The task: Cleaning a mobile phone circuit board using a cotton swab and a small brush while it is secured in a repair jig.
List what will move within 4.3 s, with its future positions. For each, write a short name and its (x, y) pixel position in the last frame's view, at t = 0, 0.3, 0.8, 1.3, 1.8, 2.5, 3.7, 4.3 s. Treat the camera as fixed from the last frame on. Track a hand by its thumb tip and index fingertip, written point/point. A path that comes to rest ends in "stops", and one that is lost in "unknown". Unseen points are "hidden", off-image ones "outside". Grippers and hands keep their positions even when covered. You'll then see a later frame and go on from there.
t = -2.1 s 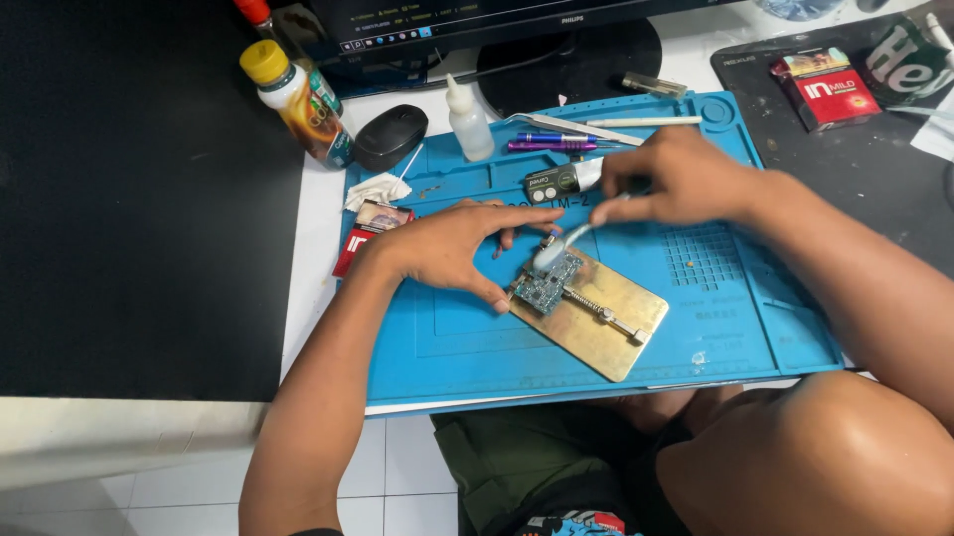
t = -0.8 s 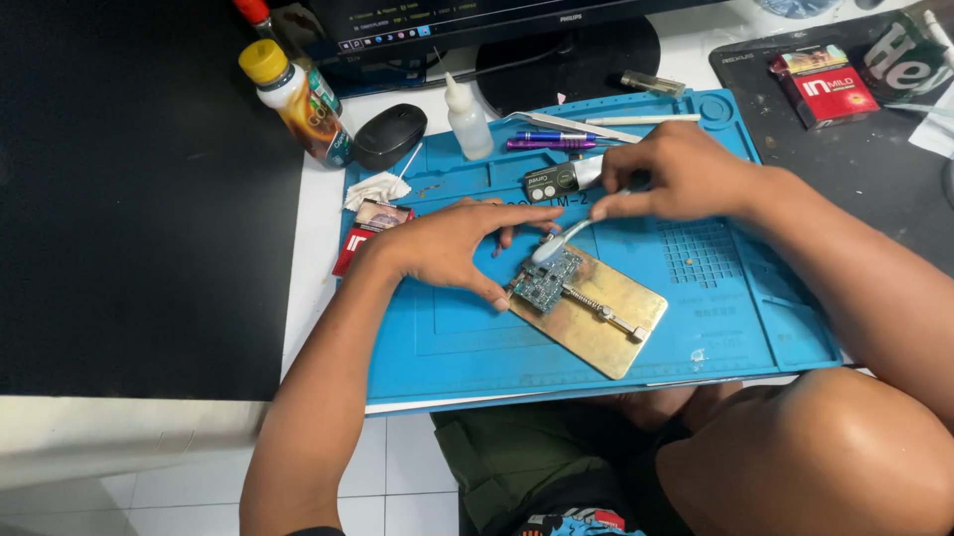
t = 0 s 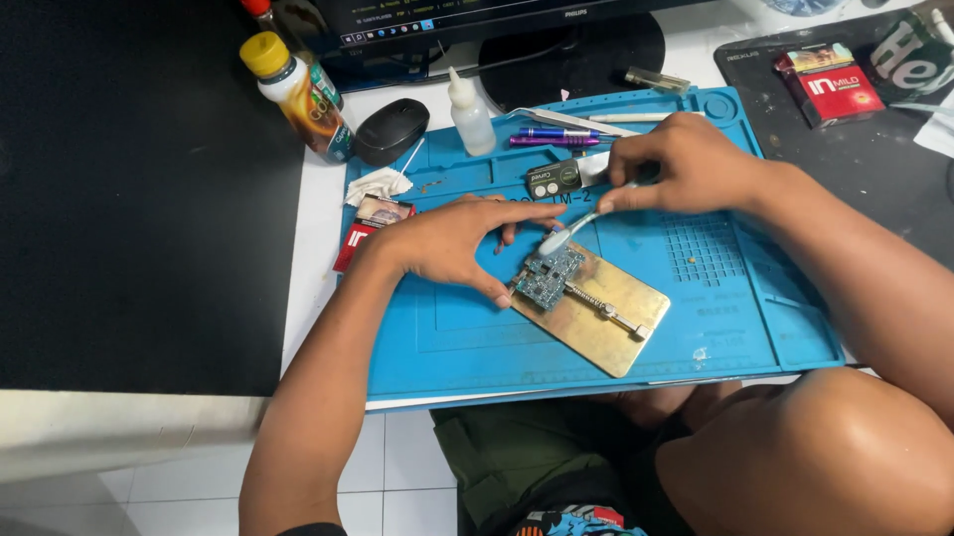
pale green and white toothbrush: (596, 213) (585, 238) (594, 217) (593, 214) (579, 248) (594, 213) (591, 211) (565, 107)
left hand: (511, 308)/(568, 202) (511, 309)/(567, 200) (512, 308)/(568, 201) (511, 307)/(568, 200) (512, 306)/(565, 203) (511, 307)/(569, 200) (509, 305)/(560, 201) (566, 174)/(566, 152)
right hand: (596, 205)/(618, 184) (587, 235)/(605, 209) (596, 211)/(616, 190) (597, 205)/(614, 185) (580, 243)/(598, 222) (595, 206)/(614, 188) (595, 204)/(616, 187) (592, 179)/(598, 152)

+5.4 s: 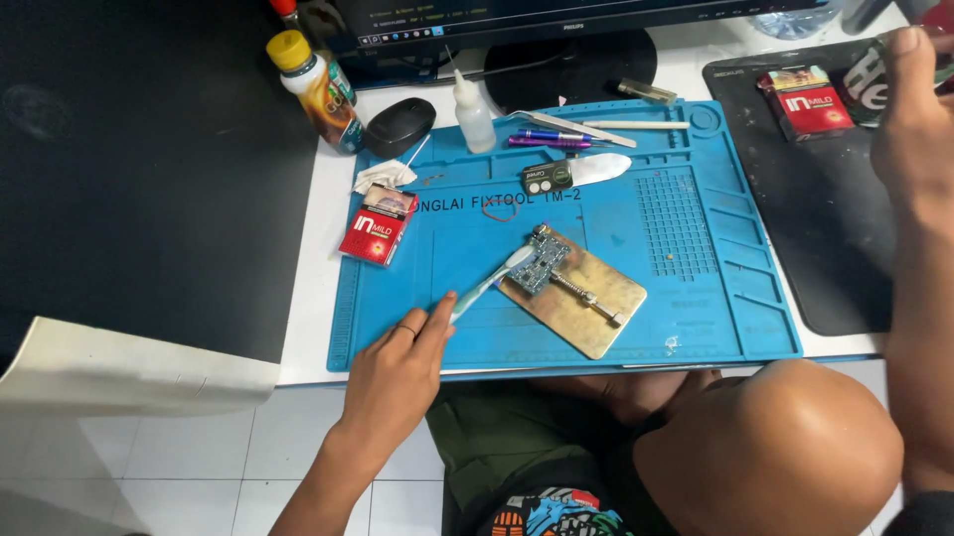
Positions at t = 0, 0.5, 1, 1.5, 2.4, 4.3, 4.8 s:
pale green and white toothbrush: (468, 299) (474, 309) (486, 303) (493, 301) (498, 285) (488, 306) (485, 308)
white cigarette: hidden (911, 58) (911, 68) (914, 66) outside hidden hidden
left hand: (453, 334)/(456, 293) (452, 345)/(457, 306) (465, 338)/(470, 298) (470, 336)/(476, 297) (471, 319)/(478, 284) (464, 338)/(469, 302) (463, 345)/(465, 309)
right hand: (913, 37)/(912, 33) (893, 60)/(900, 40) (880, 72)/(902, 53) (882, 72)/(908, 61) outside unknown

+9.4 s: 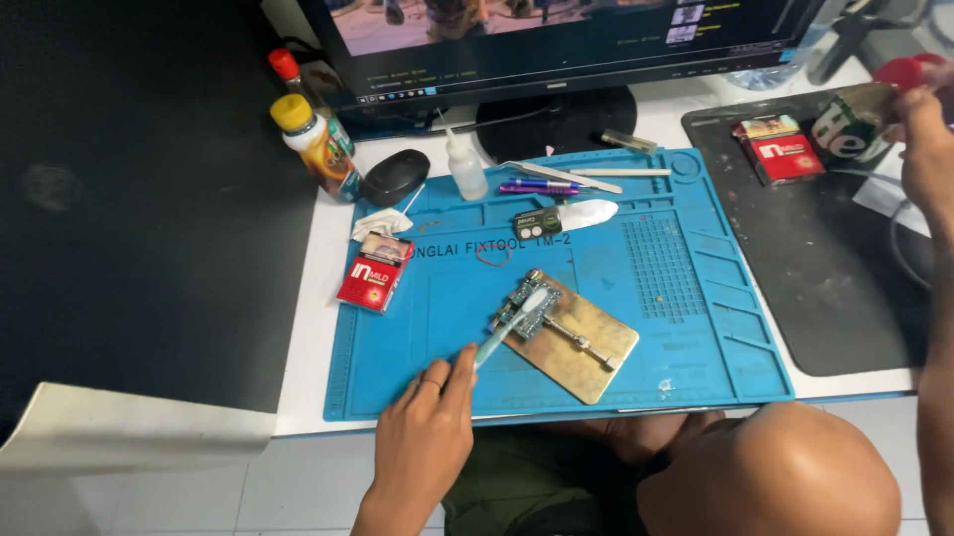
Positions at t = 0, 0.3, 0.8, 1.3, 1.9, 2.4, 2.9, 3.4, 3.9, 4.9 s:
pale green and white toothbrush: (490, 344) (489, 323) (485, 333) (484, 333) (486, 324) (491, 323) (493, 323) (445, 302) (602, 161) (555, 265)
white cigarette: hidden (911, 87) (879, 99) (863, 108) (868, 106) (872, 106) (870, 107) (869, 120) (869, 120) hidden
left hand: (468, 381)/(471, 345) (467, 360)/(470, 327) (463, 369)/(465, 336) (462, 369)/(464, 336) (464, 359)/(466, 327) (468, 359)/(471, 327) (468, 359)/(472, 326) (423, 344)/(435, 301) (540, 193)/(562, 190) (526, 221)/(543, 239)
right hand: (919, 85)/(907, 83) (890, 109)/(902, 103) (880, 117)/(892, 115) (863, 126)/(874, 121) (868, 115)/(892, 102) (895, 107)/(901, 101) (872, 114)/(898, 107) (746, 167)/(751, 156) (582, 162)/(561, 179) (549, 249)/(582, 249)

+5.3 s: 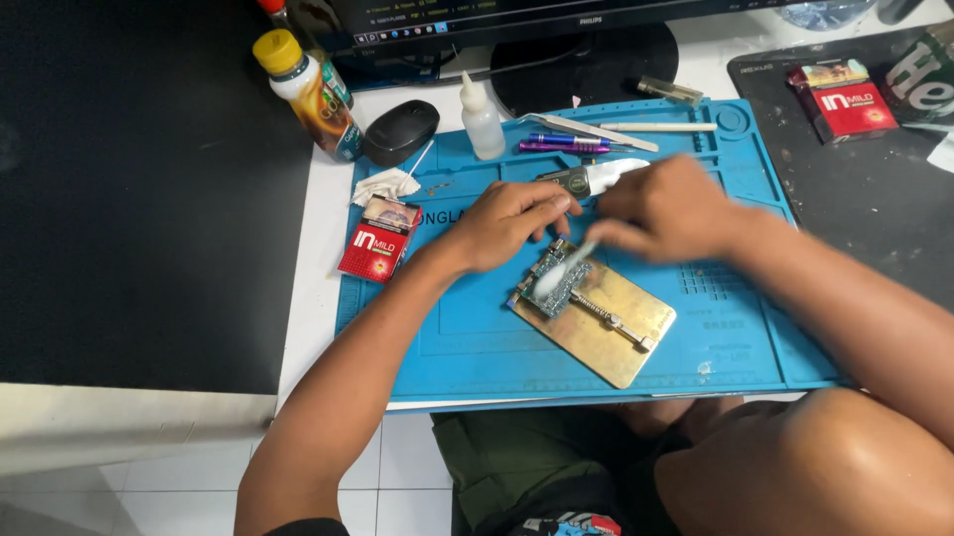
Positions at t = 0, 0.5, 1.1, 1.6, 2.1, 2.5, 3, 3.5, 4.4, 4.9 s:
pale green and white toothbrush: (592, 244) (614, 209) (581, 262) (595, 232) (610, 211) (610, 211) (602, 224) (577, 269) (581, 263) (606, 220)
right hand: (587, 234)/(609, 225) (603, 209)/(625, 197) (576, 249)/(606, 230) (591, 230)/(618, 215) (602, 211)/(629, 197) (602, 211)/(630, 196) (595, 219)/(626, 206) (575, 255)/(603, 236) (577, 250)/(609, 230) (600, 217)/(629, 202)

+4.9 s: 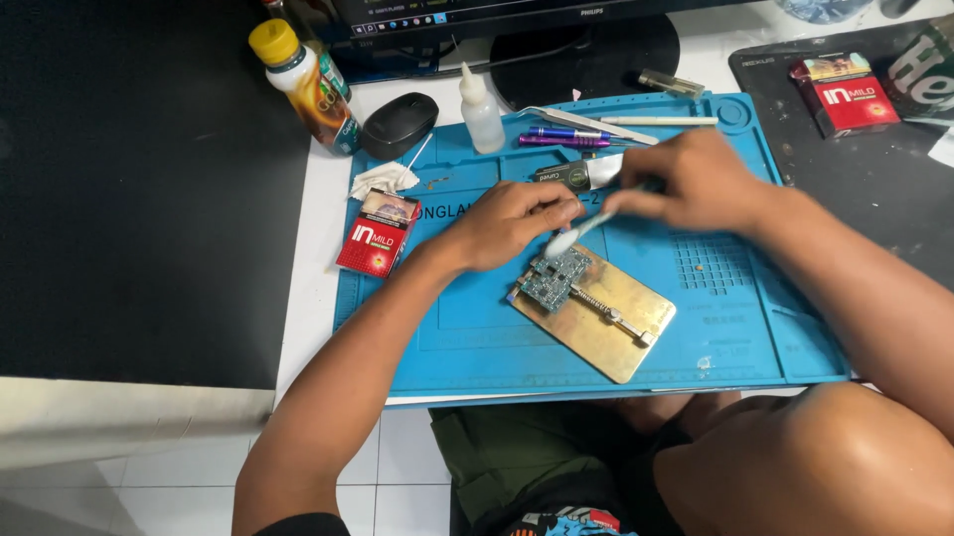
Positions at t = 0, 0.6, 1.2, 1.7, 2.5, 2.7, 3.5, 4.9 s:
pale green and white toothbrush: (607, 214) (583, 258) (600, 230) (615, 209) (617, 204) (581, 269) (581, 267) (602, 222)
left hand: (577, 199)/(583, 223) (582, 204)/(584, 226) (584, 208)/(589, 222) (586, 212)/(585, 228) (587, 216)/(585, 227) (585, 216)/(583, 226) (583, 207)/(587, 225) (582, 205)/(586, 227)
right hand: (601, 212)/(630, 197) (581, 242)/(613, 225) (596, 223)/(624, 209) (608, 211)/(634, 195) (609, 207)/(633, 194) (578, 256)/(605, 237) (582, 251)/(608, 233) (597, 220)/(625, 208)

